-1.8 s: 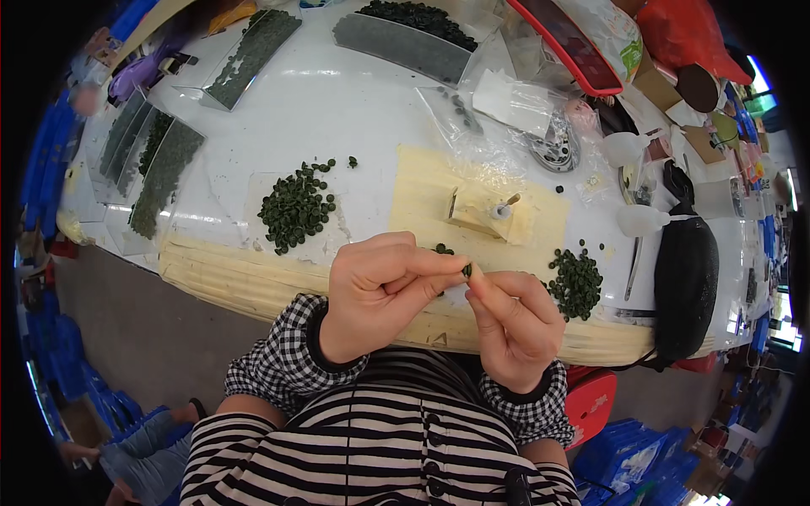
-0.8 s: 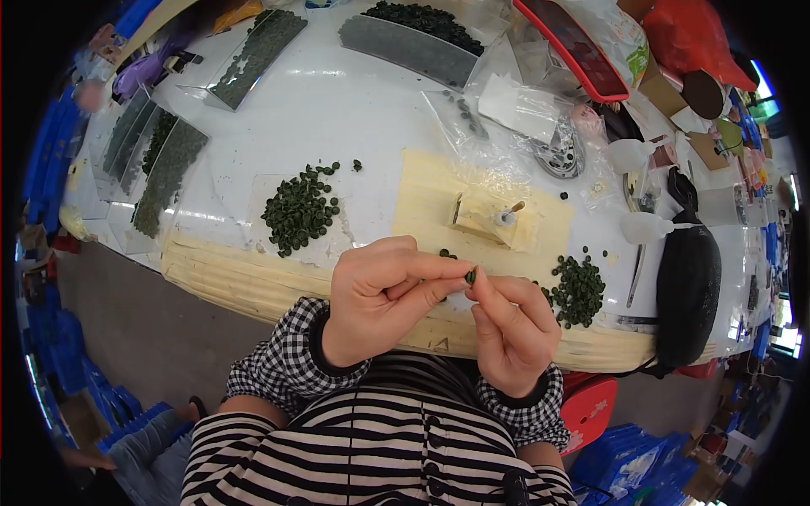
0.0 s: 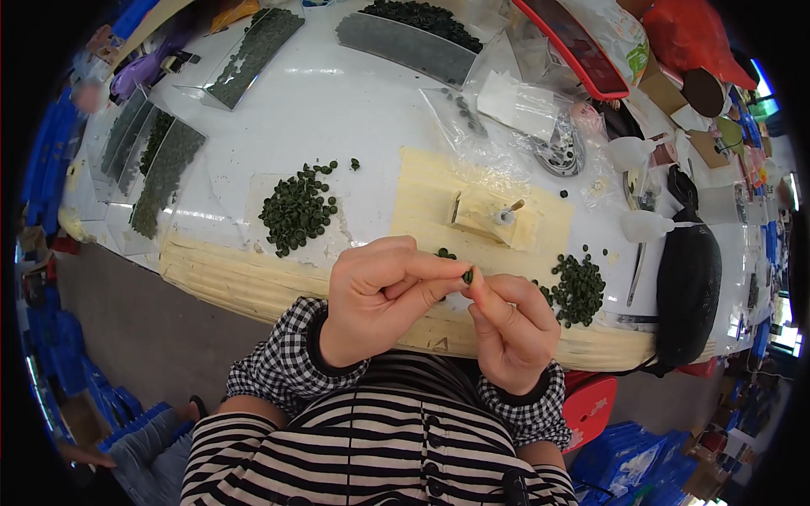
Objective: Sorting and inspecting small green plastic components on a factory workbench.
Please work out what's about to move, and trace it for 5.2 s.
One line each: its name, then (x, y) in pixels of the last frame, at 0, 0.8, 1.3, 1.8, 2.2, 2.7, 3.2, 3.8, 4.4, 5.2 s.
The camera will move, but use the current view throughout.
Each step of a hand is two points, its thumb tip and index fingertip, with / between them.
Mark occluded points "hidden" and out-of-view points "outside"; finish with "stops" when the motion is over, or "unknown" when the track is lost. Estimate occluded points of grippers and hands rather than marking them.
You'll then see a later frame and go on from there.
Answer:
needle glue applicator with tan handle: (516, 206) (516, 206) (516, 206) (516, 206) (516, 206) (516, 206) (516, 206) (516, 206) (516, 206) (574, 229)
left hand: (451, 286)/(464, 262) (457, 291)/(463, 267) (455, 287)/(464, 263) (454, 291)/(454, 269) (454, 296)/(455, 277) (385, 231)/(400, 204) (356, 209)/(387, 209) (422, 249)/(451, 228) (431, 247)/(457, 244) (436, 259)/(465, 244)
right hand: (466, 301)/(468, 274) (470, 296)/(478, 260) (467, 298)/(475, 262) (476, 297)/(485, 265) (480, 296)/(489, 264) (511, 290)/(522, 258) (549, 298)/(563, 281) (525, 283)/(533, 268) (521, 217)/(532, 198) (582, 231)/(594, 225)

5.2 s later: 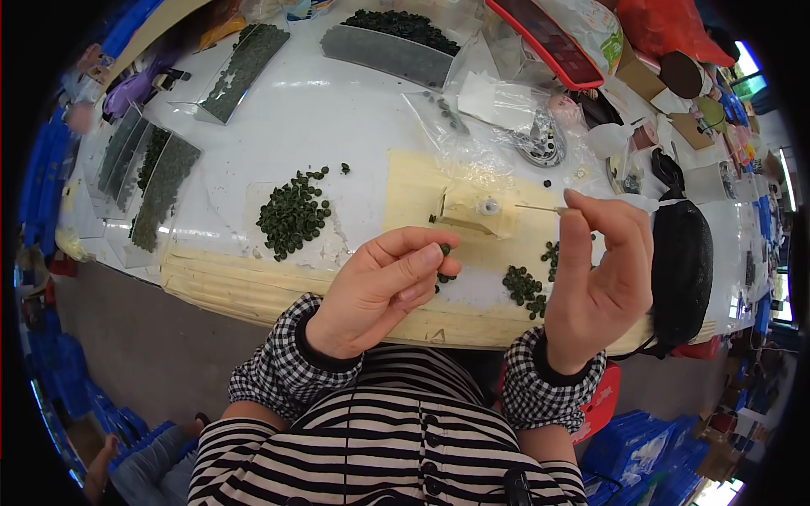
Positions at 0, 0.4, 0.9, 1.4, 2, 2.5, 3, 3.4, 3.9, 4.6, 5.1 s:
needle glue applicator with tan handle: (552, 209) (487, 251) (486, 248) (501, 198) stops
small green plastic base piece: (444, 249) (451, 261) (452, 260) (446, 256) (441, 255) (461, 272) (463, 272) (464, 275) (458, 270) (470, 271) (462, 277)
small green plastic cap: hidden hidden hidden hidden (506, 281) (486, 273) (470, 270) (467, 273) (462, 269) (472, 271) (465, 277)
left hand: (425, 251)/(452, 236) (432, 260)/(458, 248) (434, 262)/(458, 245) (429, 261)/(449, 242) (423, 261)/(443, 245) (445, 276)/(464, 262) (449, 276)/(465, 264) (451, 280)/(464, 268) (437, 273)/(456, 262) (445, 280)/(460, 267) (451, 289)/(462, 267)
right hand: (561, 211)/(572, 204) (508, 237)/(504, 231) (503, 233)/(504, 229) (508, 203)/(521, 196) (515, 284)/(522, 278) (482, 280)/(495, 272) (472, 273)/(479, 264) (466, 283)/(478, 271) (460, 290)/(466, 269) (463, 299)/(473, 271) (464, 300)/(469, 275)

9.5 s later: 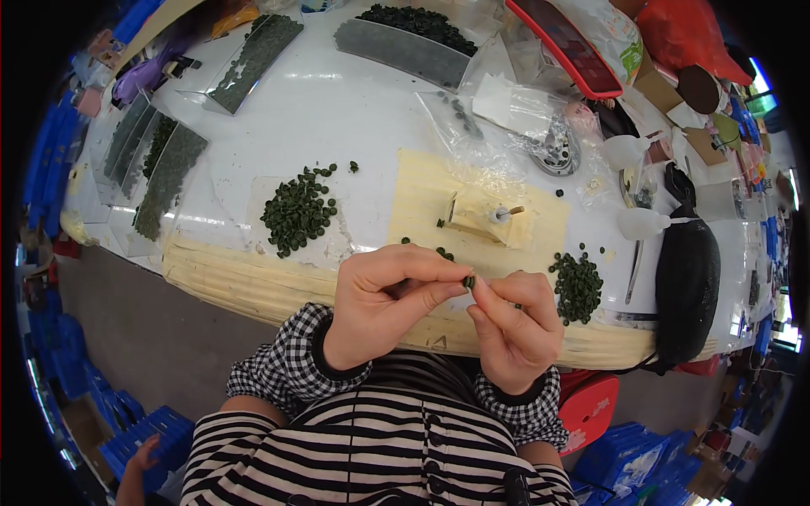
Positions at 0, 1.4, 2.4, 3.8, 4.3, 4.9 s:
left hand: (451, 290)/(462, 270) (456, 297)/(462, 270) stops

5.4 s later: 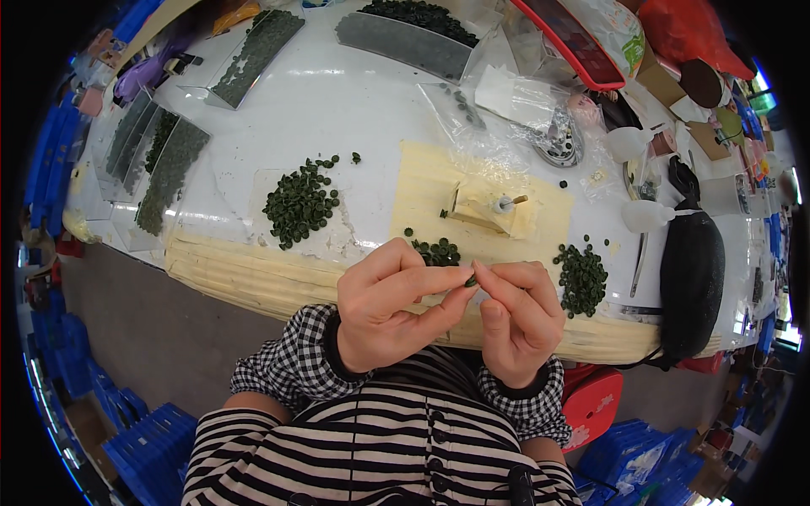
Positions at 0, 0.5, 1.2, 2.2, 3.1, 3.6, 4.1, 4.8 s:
needle glue applicator with tan handle: (519, 200) (519, 200) (519, 200) (519, 200) (519, 200) (520, 202) (563, 305) (551, 300)
small green plastic base piece: (471, 281) (467, 283) (420, 226) (420, 226) hidden hidden hidden hidden
small green plastic cap: (472, 281) (468, 283) (420, 226) (420, 226) hidden hidden hidden hidden
small green plastic base piece: hidden hidden (371, 217) (456, 263) (509, 373) (513, 325) (512, 303) (506, 299)
left hand: (459, 291)/(465, 266) (455, 292)/(464, 269) (356, 218)/(375, 191) (436, 248)/(457, 247) (492, 376)/(516, 369) (503, 331)/(521, 325) (503, 314)/(516, 294) (492, 309)/(508, 288)
right hand: (473, 298)/(479, 265) (473, 298)/(479, 265) (513, 289)/(520, 261) (468, 272)/(477, 262) (567, 254)/(582, 240) (531, 209)/(538, 195) (601, 296)/(582, 285) (578, 288)/(565, 282)

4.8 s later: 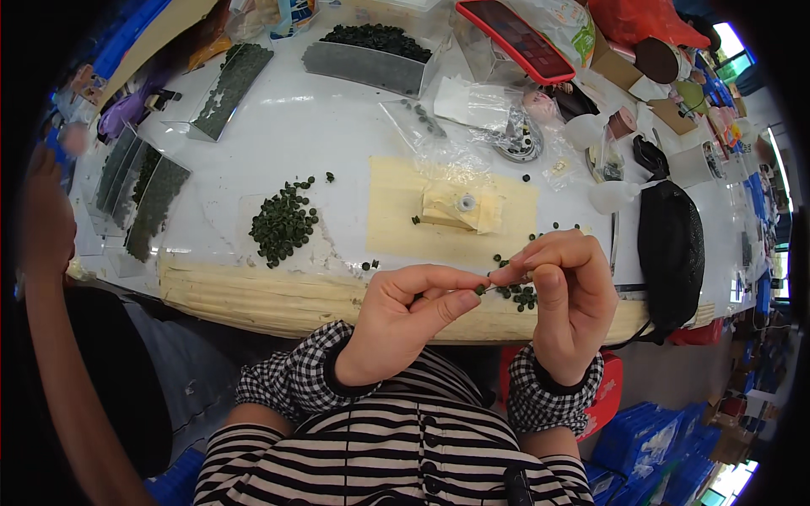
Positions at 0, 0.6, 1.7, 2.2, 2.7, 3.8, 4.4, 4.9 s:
needle glue applicator with tan handle: (516, 280) (522, 212) (479, 197) stops
small green plastic base piece: (480, 290) (449, 275) (438, 265) (446, 271) stops
small green plastic cap: hidden hidden (484, 256) (453, 263) (454, 268) (447, 275) stops
left hand: (468, 300)/(481, 279) (442, 284)/(452, 264) (431, 277)/(437, 254) (437, 282)/(439, 261) (440, 284)/(441, 263) (432, 285)/(437, 269) (433, 278)/(443, 258) unknown
right hand: (541, 265)/(529, 263) (537, 207)/(542, 209) (488, 264)/(495, 257) (458, 269)/(457, 262) (454, 273)/(464, 265) (448, 295)/(447, 272) stops

